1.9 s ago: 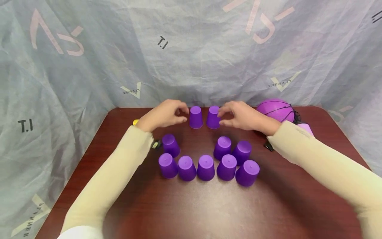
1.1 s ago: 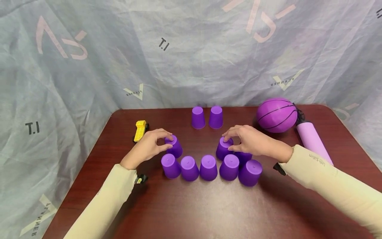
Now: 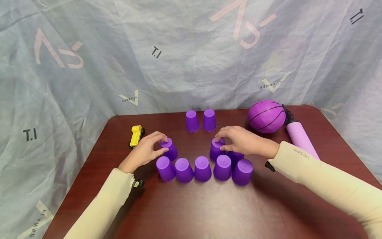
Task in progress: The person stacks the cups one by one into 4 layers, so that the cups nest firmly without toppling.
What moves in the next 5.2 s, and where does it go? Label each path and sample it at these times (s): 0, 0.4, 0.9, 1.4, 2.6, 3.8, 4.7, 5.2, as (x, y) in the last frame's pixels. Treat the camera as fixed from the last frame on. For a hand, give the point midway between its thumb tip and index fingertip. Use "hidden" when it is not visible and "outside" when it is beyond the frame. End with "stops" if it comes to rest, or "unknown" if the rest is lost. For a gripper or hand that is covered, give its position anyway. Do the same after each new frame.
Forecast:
purple plastic cup: (169, 149) (171, 132) (175, 123) stops
purple plastic cup: (217, 148) (224, 129) (225, 122) stops
purple plastic cup: (166, 169) (166, 169) (166, 169) (166, 169) (166, 169) (166, 170) (165, 168) (165, 152)
purple plastic cup: (235, 157) (235, 157) (235, 157) (235, 157) (235, 157) (237, 153) (237, 153) (233, 146)
left hand: (170, 146) (172, 127) (177, 119) (177, 118) (171, 125) (167, 169) (165, 167) (167, 151)
right hand: (220, 145) (227, 123) (227, 117) (227, 116) (235, 124) (241, 152) (242, 151) (239, 143)

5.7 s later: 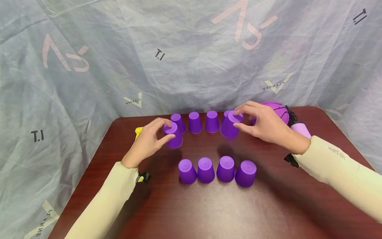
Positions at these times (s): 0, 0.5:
purple plastic cup: (173, 135) (178, 112)
purple plastic cup: (231, 125) (224, 106)
left hand: (175, 132) (180, 107)
right hand: (237, 122) (227, 101)

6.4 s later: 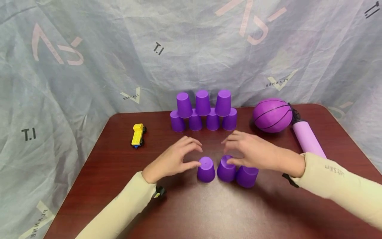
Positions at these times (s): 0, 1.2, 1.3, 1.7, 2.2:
purple plastic cup: (206, 169) (207, 171) (208, 171) (206, 169) (193, 143)
purple plastic cup: (226, 169) (227, 170) (226, 170) (226, 170) (221, 146)
left hand: (203, 157) (208, 170) (208, 170) (207, 167) (193, 140)
right hand: (228, 157) (230, 168) (230, 168) (229, 166) (228, 144)

